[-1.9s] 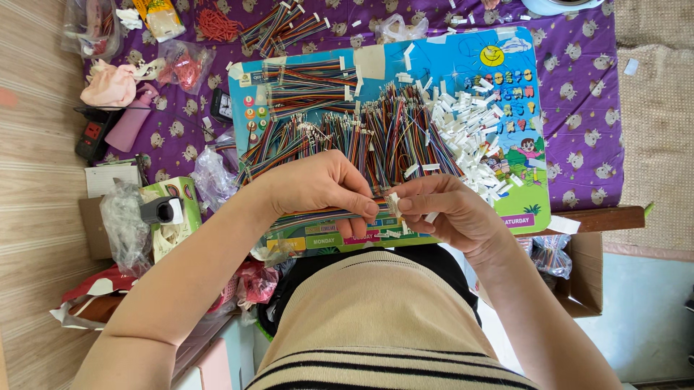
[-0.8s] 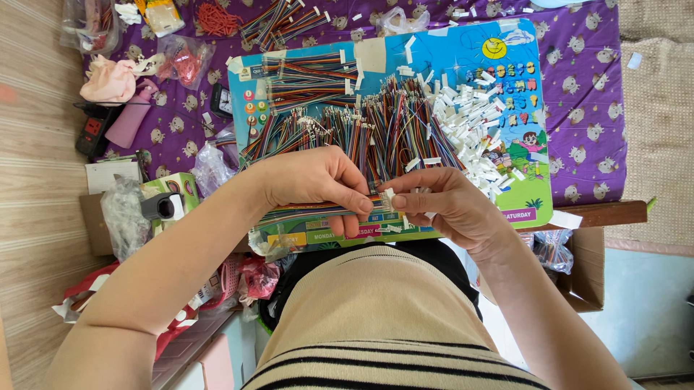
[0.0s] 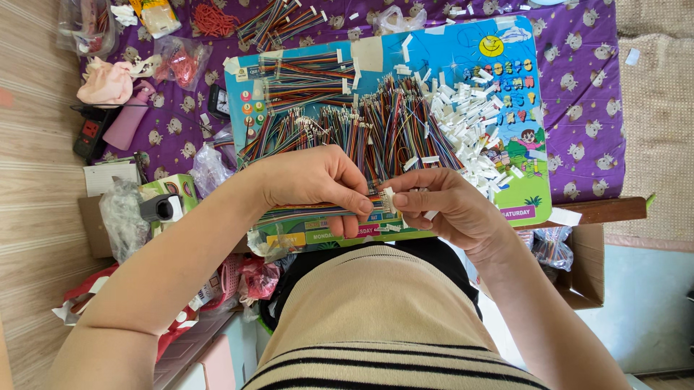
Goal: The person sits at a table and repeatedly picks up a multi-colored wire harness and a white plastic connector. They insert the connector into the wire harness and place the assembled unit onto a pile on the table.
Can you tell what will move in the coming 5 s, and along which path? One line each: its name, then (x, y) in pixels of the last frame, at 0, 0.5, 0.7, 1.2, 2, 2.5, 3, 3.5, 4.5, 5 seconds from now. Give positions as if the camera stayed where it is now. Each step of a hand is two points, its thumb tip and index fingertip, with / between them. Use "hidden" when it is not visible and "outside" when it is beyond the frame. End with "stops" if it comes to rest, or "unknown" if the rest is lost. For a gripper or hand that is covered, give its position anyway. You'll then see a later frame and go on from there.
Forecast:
multi-colored wire harness: (319, 208) (319, 209) (318, 210) (318, 209) (320, 213) (313, 216) (324, 208) (305, 154) hidden hidden
white plastic connector: (388, 196) (388, 197) (386, 197) (386, 200) (387, 192) (377, 201) (384, 186) (370, 146) hidden hidden
handful of white connectors: (430, 214) (429, 216) (427, 217) (424, 218) (422, 195) (411, 203) (414, 194) hidden hidden (417, 192)
left hand: (369, 209)/(365, 220) (368, 210)/(362, 220) (366, 211)/(361, 221) (368, 214)/(364, 222) (375, 207)/(367, 215) (365, 212)/(357, 224) (371, 199)/(359, 206) (356, 152)/(348, 159) (79, 137)/(70, 116) (87, 139)/(80, 118)
right hand: (401, 199)/(391, 187) (399, 201)/(389, 190) (398, 200)/(388, 188) (397, 205)/(389, 192) (390, 198)/(392, 191) (379, 212)/(381, 209) (390, 193)/(388, 186) (403, 170)/(396, 168) (356, 183)/(374, 190) (392, 167)/(398, 179)

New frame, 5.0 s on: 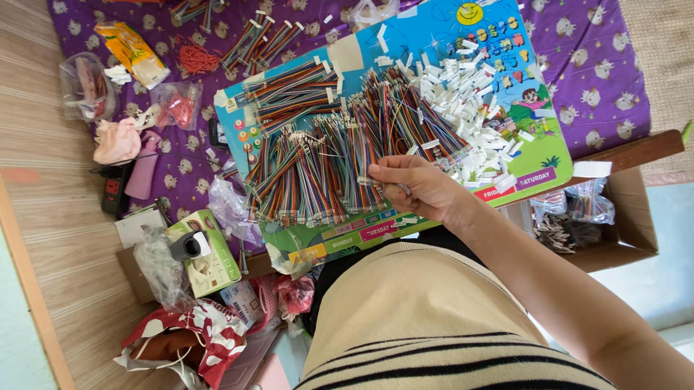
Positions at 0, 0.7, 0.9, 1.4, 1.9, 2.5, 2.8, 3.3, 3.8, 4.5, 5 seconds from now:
multi-colored wire harness: (363, 146) (359, 166) (367, 152) (365, 147) (352, 161) (341, 224) (338, 232) (340, 231) (330, 232) (330, 230) (328, 237)
handful of white connectors: (403, 190) hidden hidden hidden hidden hidden hidden hidden (382, 195) (392, 186) (389, 197)
left hand: (79, 207)/(71, 188) (370, 197)/(385, 192) (360, 181)/(369, 184) (382, 195)/(391, 198) (362, 165)/(377, 166) (364, 180)/(369, 185) (359, 190)/(367, 191) (363, 190)/(370, 191) (361, 187)/(367, 190) (352, 198)/(365, 202) (355, 207)/(366, 210)
right hand: (374, 170)/(382, 180) (389, 211)/(388, 230) (384, 188)/(380, 216) (382, 208)/(380, 220) (373, 214)/(365, 224) (378, 149)/(372, 174) (359, 159)/(353, 176) (364, 157)/(359, 175) (359, 161)/(354, 174) (381, 165)/(368, 161) (370, 170)/(359, 172)

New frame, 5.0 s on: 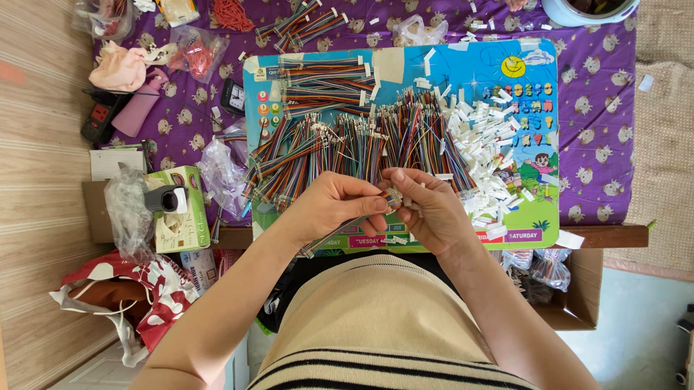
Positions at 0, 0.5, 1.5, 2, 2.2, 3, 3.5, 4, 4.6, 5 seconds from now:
multi-colored wire harness: (345, 225) (330, 221) (325, 216) (326, 215) (327, 214) (322, 212) (323, 214) (324, 210) (328, 152) (324, 78)
white plastic connector: (395, 197) (386, 193) (390, 203) (391, 206) (391, 207) (386, 203) (385, 201) (385, 196) (391, 153) (364, 71)
handful of white connectors: (410, 203) (418, 215) (428, 220) (430, 224) (431, 225) (424, 203) (418, 205) (415, 201) hidden hidden
left hand: (381, 203)/(388, 209) (371, 196)/(378, 201) (373, 214)/(369, 224) (373, 215)/(367, 225) (376, 216)/(368, 225) (370, 214)/(362, 219) (376, 213)/(372, 221) (374, 203)/(361, 217) (381, 159)/(372, 165) (373, 185)/(378, 153)
right hand: (399, 172)/(385, 171) (394, 198)/(384, 188) (404, 204)/(392, 194) (406, 206)/(394, 194) (404, 208)/(394, 196) (395, 204)/(387, 200) (389, 207)/(384, 202) (387, 202)/(384, 198) (400, 173)/(395, 172) (406, 197)/(399, 213)

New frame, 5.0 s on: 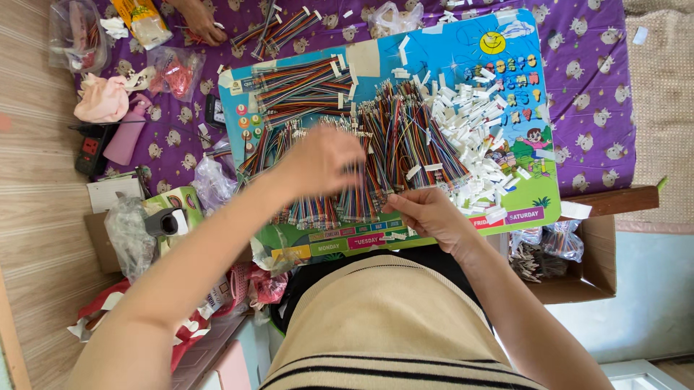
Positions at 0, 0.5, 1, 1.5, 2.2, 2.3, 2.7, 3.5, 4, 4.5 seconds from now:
multi-colored wire harness: (375, 173) (362, 170) (359, 152) (372, 157) (353, 231) (353, 234) (352, 238) (327, 228) (327, 245) (309, 237)
handful of white connectors: hidden hidden (409, 226) hidden hidden hidden hidden (405, 195) (403, 200) (410, 209)
left hand: (359, 187)/(360, 153) (370, 215)/(375, 195) (372, 180)/(387, 178) (378, 175)/(390, 179) (386, 191)/(390, 196) (387, 195)/(392, 200) (385, 197)/(393, 199) (352, 189)/(363, 195) (363, 223)/(369, 230) (363, 230)/(357, 238)
right hand: (394, 195)/(389, 212) (380, 199)/(379, 215) (394, 195)/(383, 214) (380, 214)/(381, 228) (405, 166)/(388, 177) (395, 164)/(382, 176) (395, 167)/(377, 181) (397, 186)/(383, 168) (388, 202)/(376, 190) (393, 216)/(381, 204)

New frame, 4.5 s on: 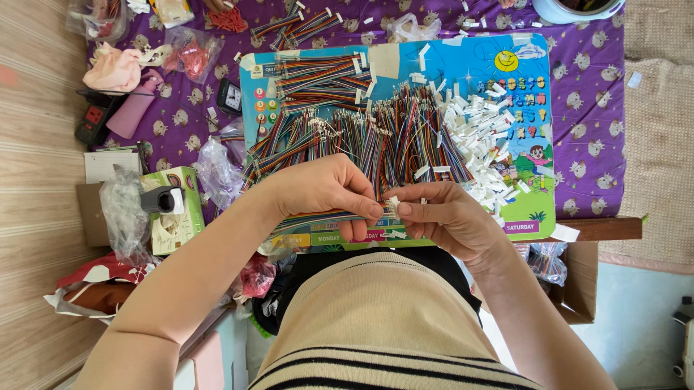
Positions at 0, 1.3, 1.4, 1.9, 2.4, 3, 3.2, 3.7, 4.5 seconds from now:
multi-colored wire harness: (325, 217) (320, 222) (322, 219) (323, 207) (323, 206) (330, 203) (325, 176) (312, 75) (312, 75)
white plastic connector: (394, 204) (380, 206) (385, 201) (387, 200) (384, 199) (390, 185) (388, 171) (352, 76) (352, 76)
handful of white connectors: (423, 203) (408, 208) (415, 204) (416, 204) (413, 202) (414, 194) (416, 184) (420, 198) (427, 226)
left hand: (379, 214)/(371, 223) (372, 220)/(366, 228) (376, 216)/(371, 225) (367, 210)/(356, 221) (371, 212)/(362, 222) (377, 199)/(368, 201) (373, 178)/(368, 181) (359, 210)/(376, 172) (409, 176)/(406, 180)
right hand: (406, 207)/(395, 195) (385, 214)/(382, 209) (389, 210)/(385, 205) (388, 209)/(385, 205) (386, 208)/(382, 205) (393, 192)/(389, 185) (397, 183)/(394, 184) (390, 211)/(397, 217) (414, 195)/(412, 217)

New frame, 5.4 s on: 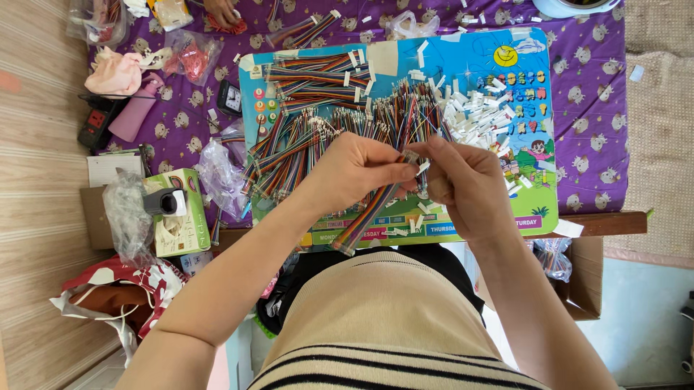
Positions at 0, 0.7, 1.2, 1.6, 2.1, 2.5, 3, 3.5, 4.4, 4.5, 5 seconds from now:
multi-colored wire harness: (376, 204) (372, 211) (363, 215) (349, 202) (343, 213) (334, 208) stops
white plastic connector: hidden hidden hidden (411, 179) (394, 190) (401, 196) (400, 201) (400, 201) (395, 196) stops
handful of white connectors: (423, 179) hidden hidden (419, 193) (412, 209) hidden hidden hidden hidden hidden hidden
left hand: (410, 170)/(410, 177) (406, 182)/(406, 188) (400, 182)/(389, 195) (382, 173)/(389, 177) (390, 203)/(393, 210) (383, 206)/(383, 214) (387, 214)/(381, 222) (386, 211)/(380, 219) (383, 209)/(378, 214) stops
right hand: (434, 148)/(416, 157) (423, 153)/(408, 166) (412, 159)/(398, 162) (419, 174)/(402, 159) (407, 199)/(396, 181) (412, 201)/(405, 191) (415, 204)/(408, 192) (416, 203)/(408, 192) (407, 203)/(402, 197) (406, 201)/(402, 195) (399, 200)/(398, 195)

